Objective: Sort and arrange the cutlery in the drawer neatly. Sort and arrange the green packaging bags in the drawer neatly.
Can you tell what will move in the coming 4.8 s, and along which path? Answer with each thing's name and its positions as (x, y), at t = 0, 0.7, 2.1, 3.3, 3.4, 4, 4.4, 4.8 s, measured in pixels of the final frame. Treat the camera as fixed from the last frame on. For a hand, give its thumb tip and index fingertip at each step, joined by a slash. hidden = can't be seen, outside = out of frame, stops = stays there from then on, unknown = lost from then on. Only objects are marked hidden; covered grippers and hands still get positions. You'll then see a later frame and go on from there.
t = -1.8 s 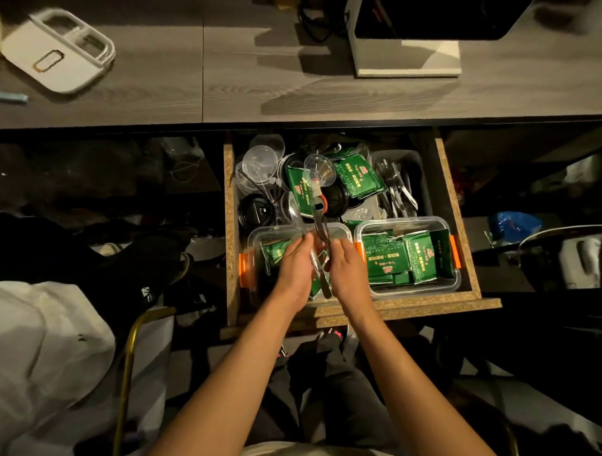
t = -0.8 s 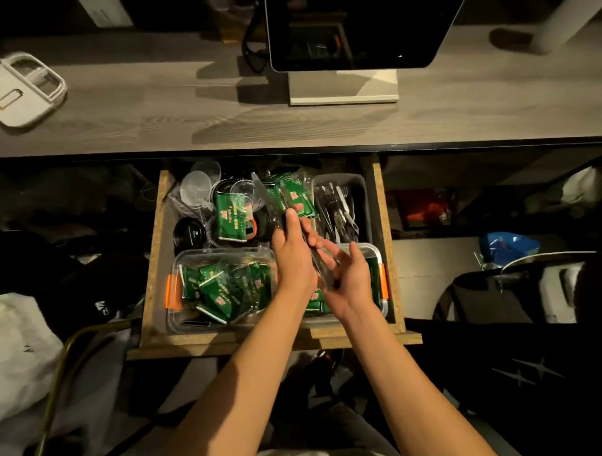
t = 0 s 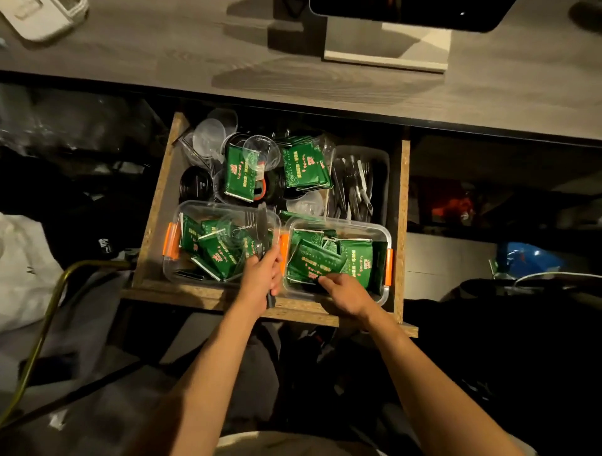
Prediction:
bundle of wrapped cutlery: (263, 249) (275, 247) (337, 201) (356, 178) (351, 186) stops
left hand: (278, 246)/(280, 262) (287, 243)/(296, 252) (368, 208)/(372, 234) (353, 177)/(348, 180) (343, 173)/(343, 175) (280, 231)/(283, 225) (200, 233)/(203, 222) (204, 232)/(214, 227)
right hand: (319, 278)/(319, 285) (317, 297)/(316, 294) (389, 224)/(357, 219) (365, 170)/(371, 174) (362, 171)/(363, 173) (303, 230)/(296, 229) (235, 248)/(254, 240) (242, 261)/(249, 257)

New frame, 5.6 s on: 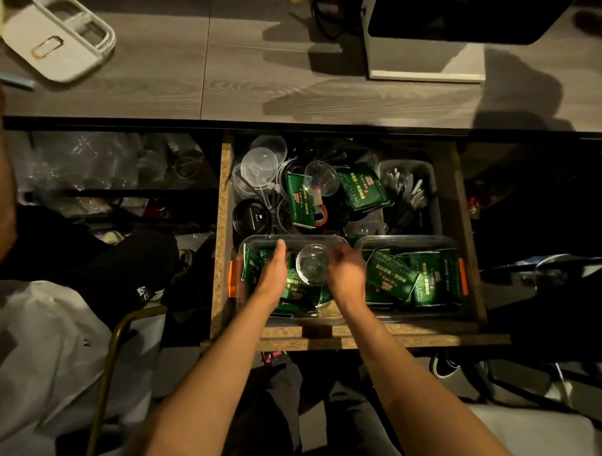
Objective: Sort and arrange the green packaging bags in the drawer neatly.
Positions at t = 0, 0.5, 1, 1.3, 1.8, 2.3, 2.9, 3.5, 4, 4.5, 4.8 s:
clear plastic cup: (314, 264) (316, 256) (326, 238) (342, 203) (328, 177) stops
stack of green packets: (296, 287) (296, 287) (296, 287) (296, 287) (296, 287) (296, 287) (296, 287) (293, 287) (300, 285) (316, 230) (329, 222)
left hand: (284, 237)/(286, 247) (305, 249)/(309, 247) (313, 223)/(321, 222) (320, 192)/(334, 197) (317, 163)/(316, 160) (309, 167)/(310, 163) (302, 202)/(312, 196) (278, 277)/(285, 291) (299, 293)/(294, 279) (318, 230)/(308, 234) (340, 229)/(305, 215)
right hand: (336, 255)/(331, 248) (323, 262)/(325, 246) (341, 217)/(324, 220) (359, 189)/(340, 190) (342, 171)/(337, 169) (336, 175)/(334, 175) (331, 208)/(328, 200) (278, 324)/(288, 311) (323, 283)/(320, 287) (350, 262)/(343, 250) (410, 207)/(410, 176)

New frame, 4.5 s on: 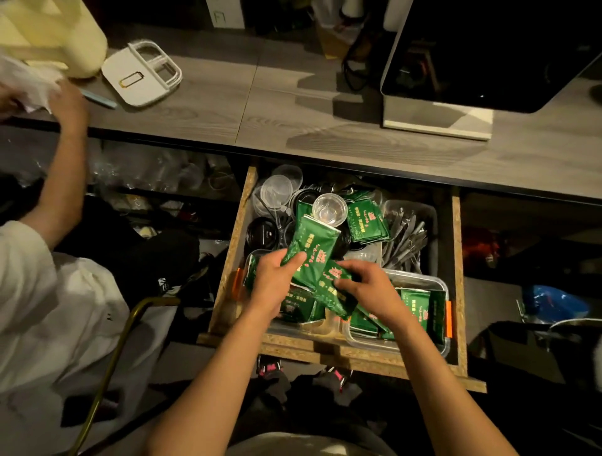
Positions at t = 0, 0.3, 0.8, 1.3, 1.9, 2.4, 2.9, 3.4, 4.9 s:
stack of green packets: (311, 249) (327, 247) (356, 251) (284, 224) (209, 254) (211, 271) (211, 270) (235, 265) (229, 264)
green packet: hidden hidden hidden hidden (271, 296) (284, 294) (277, 250) (248, 262) hidden
green packet: hidden hidden hidden hidden hidden hidden (271, 292) hidden (294, 267)
left hand: (309, 249)/(303, 252) (325, 250)/(300, 235) (347, 235)/(314, 236) (276, 212)/(302, 216) (235, 240)/(245, 249) (225, 258)/(235, 267) (225, 247)/(242, 263) (258, 261)/(265, 256) (239, 239)/(245, 258)
right hand: (334, 281)/(330, 270) (389, 241)/(393, 214) (359, 258)/(359, 234) (327, 214)/(321, 213) (294, 256)/(290, 257) (246, 272)/(256, 267) (288, 264)/(295, 250) (266, 275)/(273, 265) (288, 273)/(302, 254)

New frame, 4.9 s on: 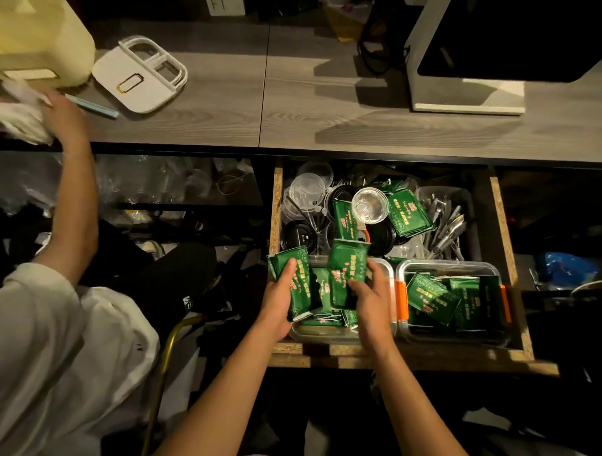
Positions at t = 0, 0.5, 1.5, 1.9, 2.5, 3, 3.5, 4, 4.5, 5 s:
stack of green packets: (293, 281) (310, 279) (288, 286) (298, 282) (335, 273) (373, 275) (411, 260) (370, 260) (297, 290) (286, 294)
green packet: (348, 273) (313, 277) hidden hidden hidden hidden hidden hidden hidden hidden
green packet: hidden (359, 294) (344, 298) (360, 286) (339, 271) hidden hidden hidden hidden hidden
left hand: (297, 251)/(291, 269) (317, 270)/(325, 274) (299, 275)/(289, 276) (303, 273)/(296, 266) (343, 265)/(318, 263) (372, 262)/(368, 262) (431, 245)/(382, 249) (379, 250)/(362, 250) (303, 279)/(293, 271) (292, 280)/(278, 276)
right hand: (348, 281)/(356, 258) (315, 282)/(322, 266) (342, 298)/(349, 296) (358, 275)/(357, 273) (346, 270)/(340, 268) (410, 263)/(400, 253) (467, 242)/(465, 238) (437, 255)/(435, 247) (350, 307)/(350, 301) (313, 300)/(332, 303)

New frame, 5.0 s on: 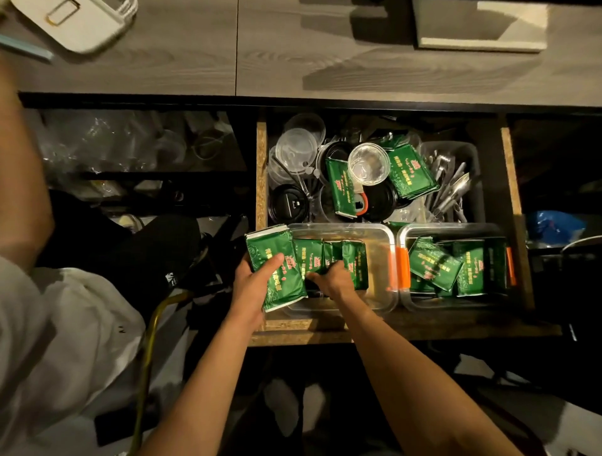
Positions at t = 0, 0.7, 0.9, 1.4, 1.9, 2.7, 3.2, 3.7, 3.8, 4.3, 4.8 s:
stack of green packets: (277, 268) (312, 260) (342, 256) (382, 234) (318, 256) (303, 249) (390, 217) (460, 207) (467, 208) (521, 207) (490, 191)
left hand: (283, 252)/(268, 248) (319, 240)/(286, 246) (360, 231)/(316, 237) (398, 211)/(367, 221) (325, 227)/(289, 241) (311, 225)/(299, 230) (356, 179)/(371, 204) (508, 194)/(436, 194) (527, 188)/(425, 190) (545, 167)/(487, 186) (510, 178)/(518, 178)
right hand: (307, 272)/(327, 274) (370, 254)/(364, 262) (417, 224)/(390, 232) (474, 199)/(471, 189) (356, 260)/(359, 248) (364, 253)/(373, 227) (399, 250)/(404, 206) (517, 197)/(477, 197) (536, 194)/(506, 210) (578, 173)/(568, 177) (560, 189)/(522, 159)

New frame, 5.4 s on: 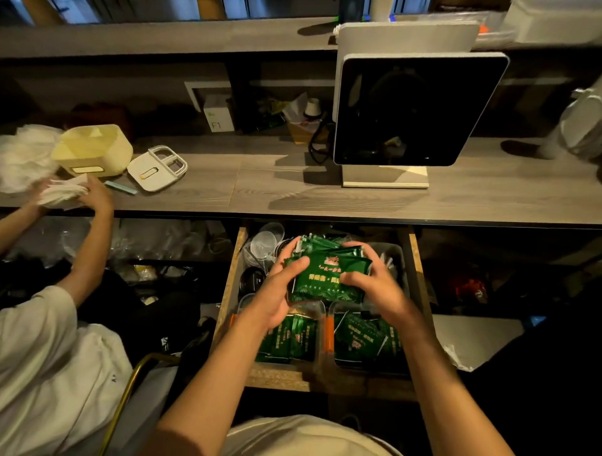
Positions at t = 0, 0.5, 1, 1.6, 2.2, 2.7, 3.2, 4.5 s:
stack of green packets: (325, 273) (299, 276) (286, 270) (285, 272) (279, 268) (280, 279) (278, 295) (234, 302)
left hand: (313, 259)/(303, 244) (289, 254)/(278, 252) (272, 250)/(270, 245) (264, 246)/(290, 264) (257, 243)/(257, 245) (260, 254)/(274, 262) (261, 270)/(277, 283) (240, 298)/(239, 295)
right hand: (334, 280)/(340, 247) (291, 273)/(317, 231) (304, 244)/(292, 251) (299, 250)/(307, 242) (296, 244)/(289, 256) (297, 252)/(290, 263) (286, 262)/(292, 258) (298, 318)/(302, 324)

